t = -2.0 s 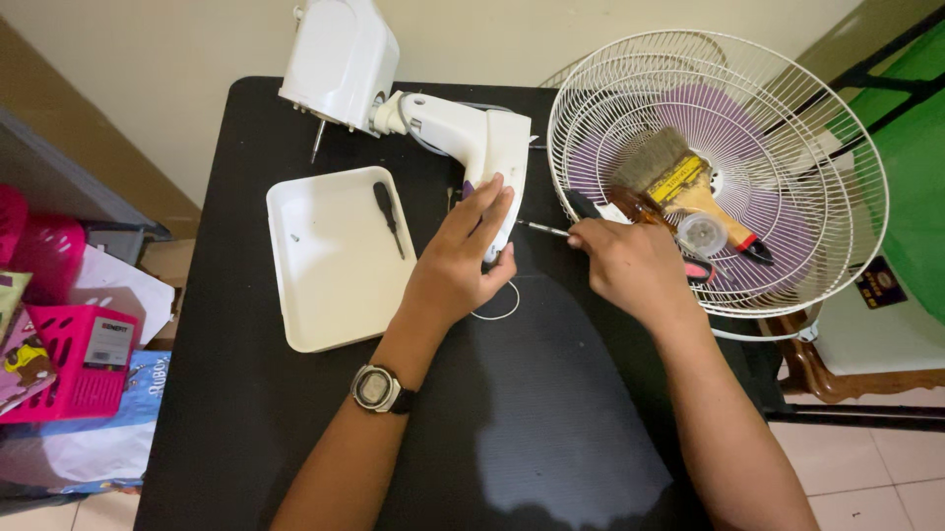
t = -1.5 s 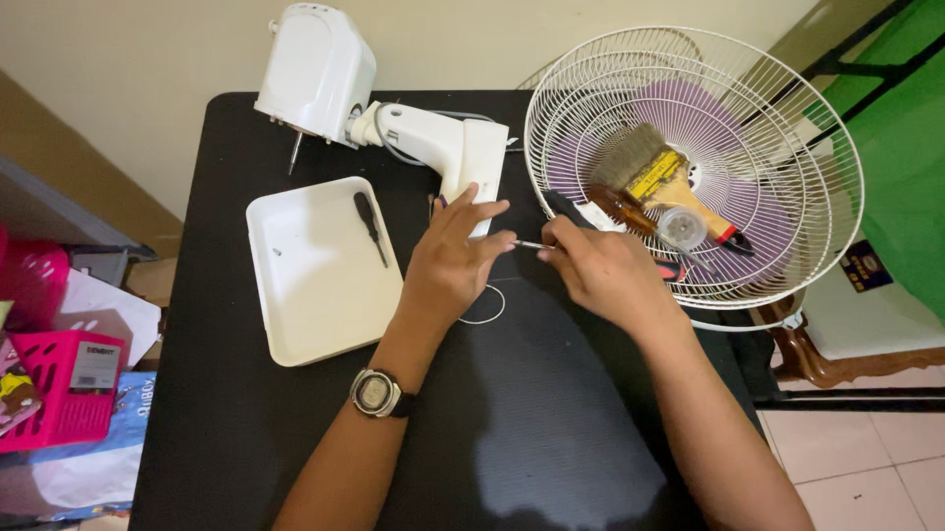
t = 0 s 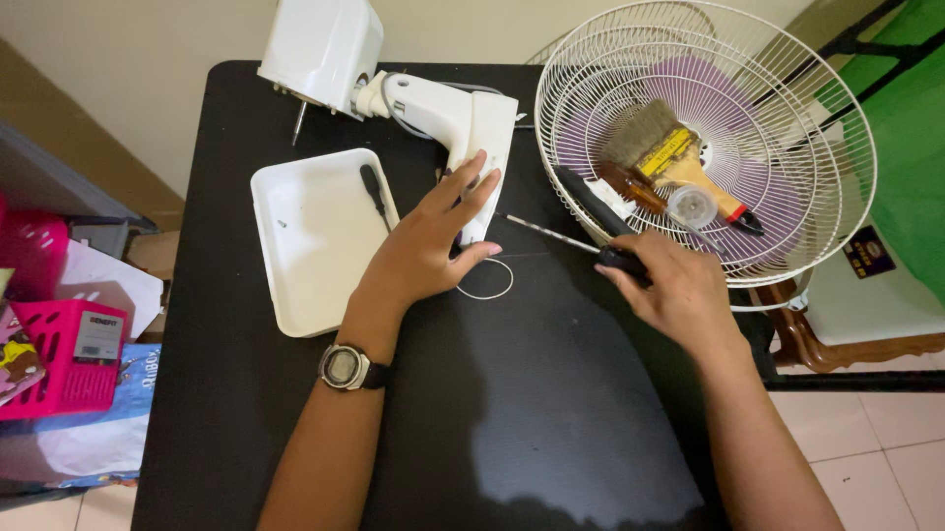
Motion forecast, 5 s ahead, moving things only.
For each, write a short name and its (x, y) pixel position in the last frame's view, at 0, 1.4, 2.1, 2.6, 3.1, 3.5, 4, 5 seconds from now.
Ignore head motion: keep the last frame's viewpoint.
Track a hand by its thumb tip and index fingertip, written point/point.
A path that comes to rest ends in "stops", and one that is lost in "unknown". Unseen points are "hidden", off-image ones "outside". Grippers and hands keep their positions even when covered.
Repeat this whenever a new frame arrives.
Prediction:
screwdriver with red and black handle: (602, 254) (608, 245) (600, 237) (601, 242) (596, 226) (593, 225) (594, 236) (604, 230)
right hand: (599, 273)/(618, 244) (594, 274)/(618, 234) (594, 253)/(605, 233) (587, 252)/(605, 239) (585, 231)/(598, 223) (586, 228)/(579, 221) (564, 235)/(568, 223) (558, 221)/(560, 223)

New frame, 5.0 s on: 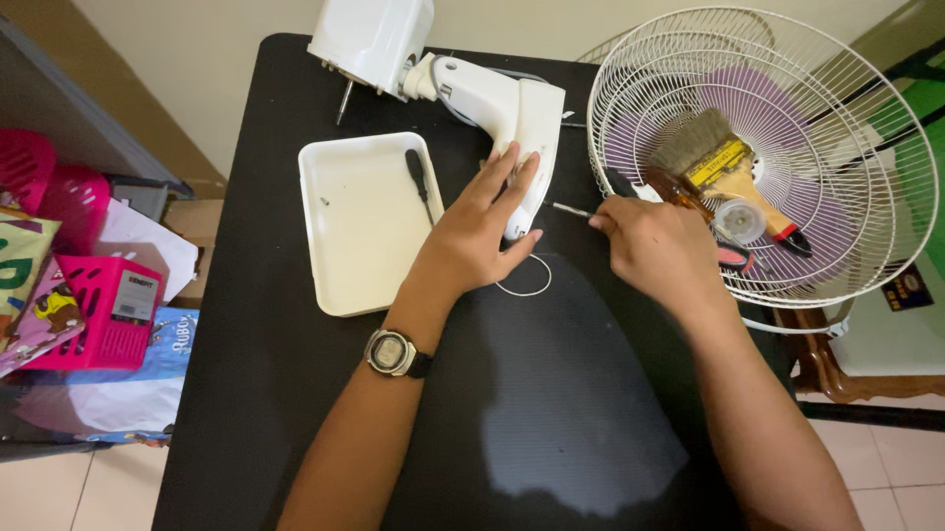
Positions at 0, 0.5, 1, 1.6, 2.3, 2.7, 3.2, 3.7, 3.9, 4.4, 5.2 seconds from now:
right hand: (602, 220)/(604, 223) (611, 225)/(594, 221) (592, 222)/(596, 222) (591, 221)/(588, 219) (575, 224)/(587, 210) (572, 214)/(593, 221) (577, 214)/(583, 214) (573, 214)/(574, 214) (576, 207)/(574, 207) (580, 212)/(571, 216) (572, 217)/(565, 212)

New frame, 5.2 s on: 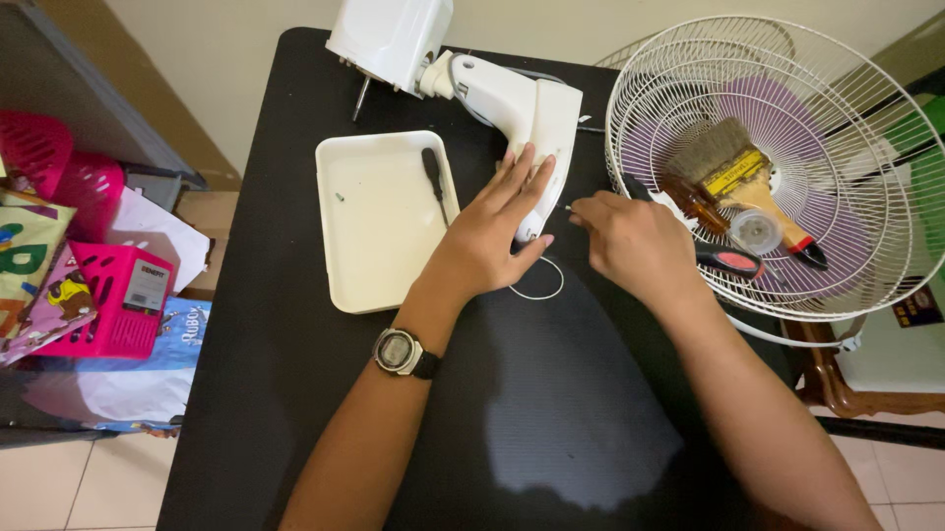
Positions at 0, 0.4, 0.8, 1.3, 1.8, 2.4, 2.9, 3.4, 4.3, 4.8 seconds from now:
screwdriver with red and black handle: (663, 237) (668, 242) (684, 217) (672, 240) (670, 243) (671, 220) (673, 229) (679, 236) (668, 251) (661, 261)
white fan motor and mount: (501, 91) (501, 93) (498, 96) (496, 93) (495, 95) (494, 101) (504, 108) (509, 107) (518, 102) (522, 105)
small metal screw: hidden hidden hidden hidden hidden (586, 184) (594, 198) (578, 209) (571, 211) (560, 218)
left hand: (549, 243)/(552, 159) (549, 244)/(551, 159) (546, 241)/(548, 159) (546, 241)/(547, 156) (545, 242)/(547, 159) (540, 210)/(532, 165) (536, 222)/(533, 177) (565, 233)/(566, 193) (559, 216)/(564, 204) (543, 225)/(564, 185)
right hand: (587, 222)/(580, 217) (574, 213)/(569, 214) (589, 219)/(580, 212) (586, 222)/(579, 216) (577, 213)/(576, 228) (607, 197)/(604, 190) (612, 214)/(609, 198) (615, 232)/(600, 206) (628, 243)/(617, 229) (622, 253)/(607, 230)

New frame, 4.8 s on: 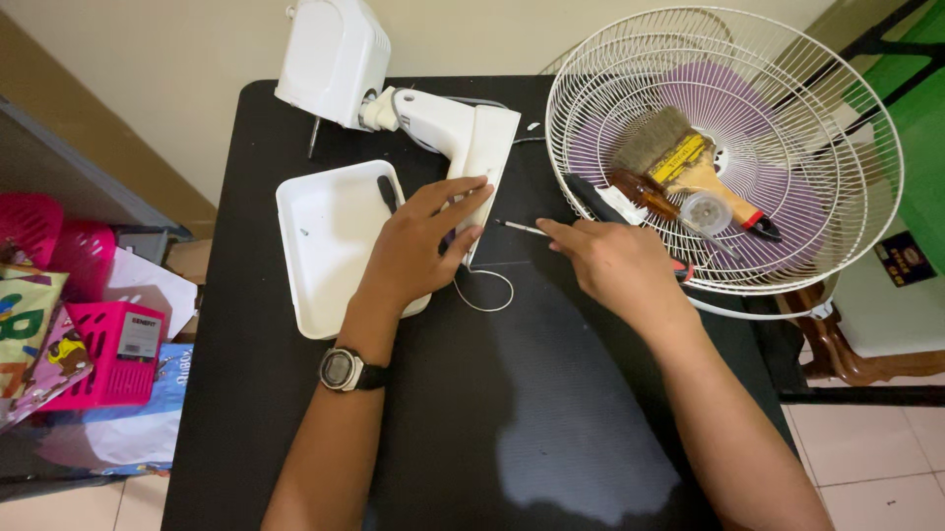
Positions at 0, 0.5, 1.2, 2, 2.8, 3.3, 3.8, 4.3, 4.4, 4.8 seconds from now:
screwdriver with red and black handle: (598, 249) (586, 250) (575, 257) (577, 256) (576, 257) (594, 253) (586, 249) (579, 251) (579, 253) (593, 237)
right hand: (561, 247)/(545, 226) (550, 248)/(531, 224) (534, 249)/(526, 244) (537, 259)/(553, 247) (534, 249)/(543, 268) (537, 247)/(544, 244) (543, 241)/(539, 239) (534, 236)/(544, 259) (528, 237)/(536, 249) (525, 232)/(529, 226)

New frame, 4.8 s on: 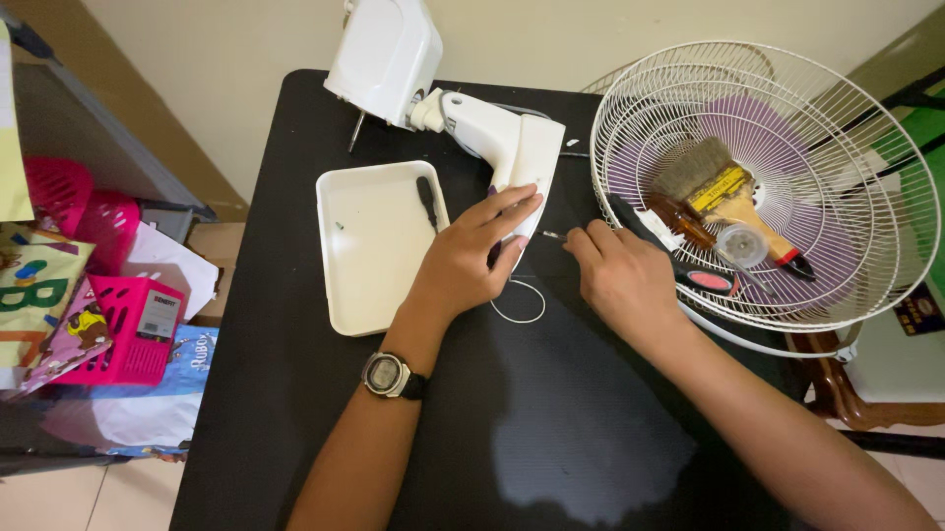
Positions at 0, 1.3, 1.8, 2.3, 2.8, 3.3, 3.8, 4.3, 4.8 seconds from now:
screwdriver with red and black handle: (641, 260) (633, 266) (624, 272) (619, 279) (650, 287) (662, 229) (649, 228) (656, 235) (656, 235)
small metal screw: hidden hidden hidden hidden (545, 248) (584, 213) (582, 200) hidden hidden
left hand: (524, 242)/(539, 195) (523, 242)/(539, 198) (523, 243)/(539, 203) (522, 243)/(539, 203) (526, 242)/(540, 199) (519, 239)/(538, 200) (523, 237)/(543, 195) (423, 235)/(438, 209) (297, 214)/(297, 186)
right hand: (570, 248)/(575, 242) (572, 249)/(559, 237) (553, 247)/(554, 251) (554, 245)/(557, 265) (571, 263)/(567, 262) (609, 228)/(604, 210) (611, 219)/(605, 201) (527, 209)/(520, 189) (330, 234)/(323, 224)

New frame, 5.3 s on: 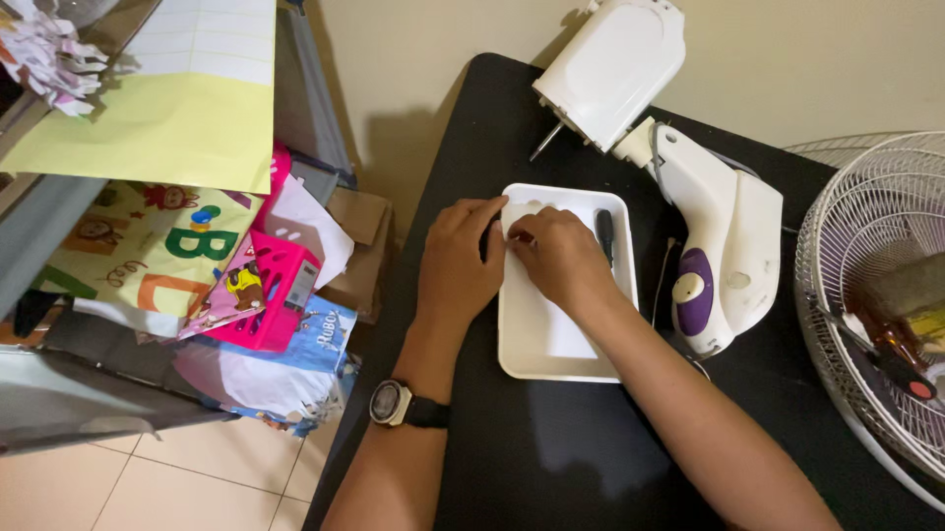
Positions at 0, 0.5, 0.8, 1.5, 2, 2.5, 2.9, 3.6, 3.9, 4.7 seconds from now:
small metal screw: (543, 244) (581, 248) (607, 250) (838, 268) (793, 270) (761, 262) (755, 254) stops
left hand: (498, 227)/(503, 200) (499, 229)/(511, 205) (517, 232)/(537, 210) (771, 296)/(803, 266) (789, 292)/(803, 241) (783, 292)/(789, 248) (791, 292)/(800, 249) stops
right hand: (514, 246)/(515, 235) (540, 240)/(543, 238) (618, 257)/(620, 247) (871, 285)/(875, 275) (826, 281)/(832, 269) (792, 266)/(797, 259) (783, 258)/(788, 250) (774, 261)/(812, 250) (773, 262)/(806, 247) (775, 265)/(799, 236)

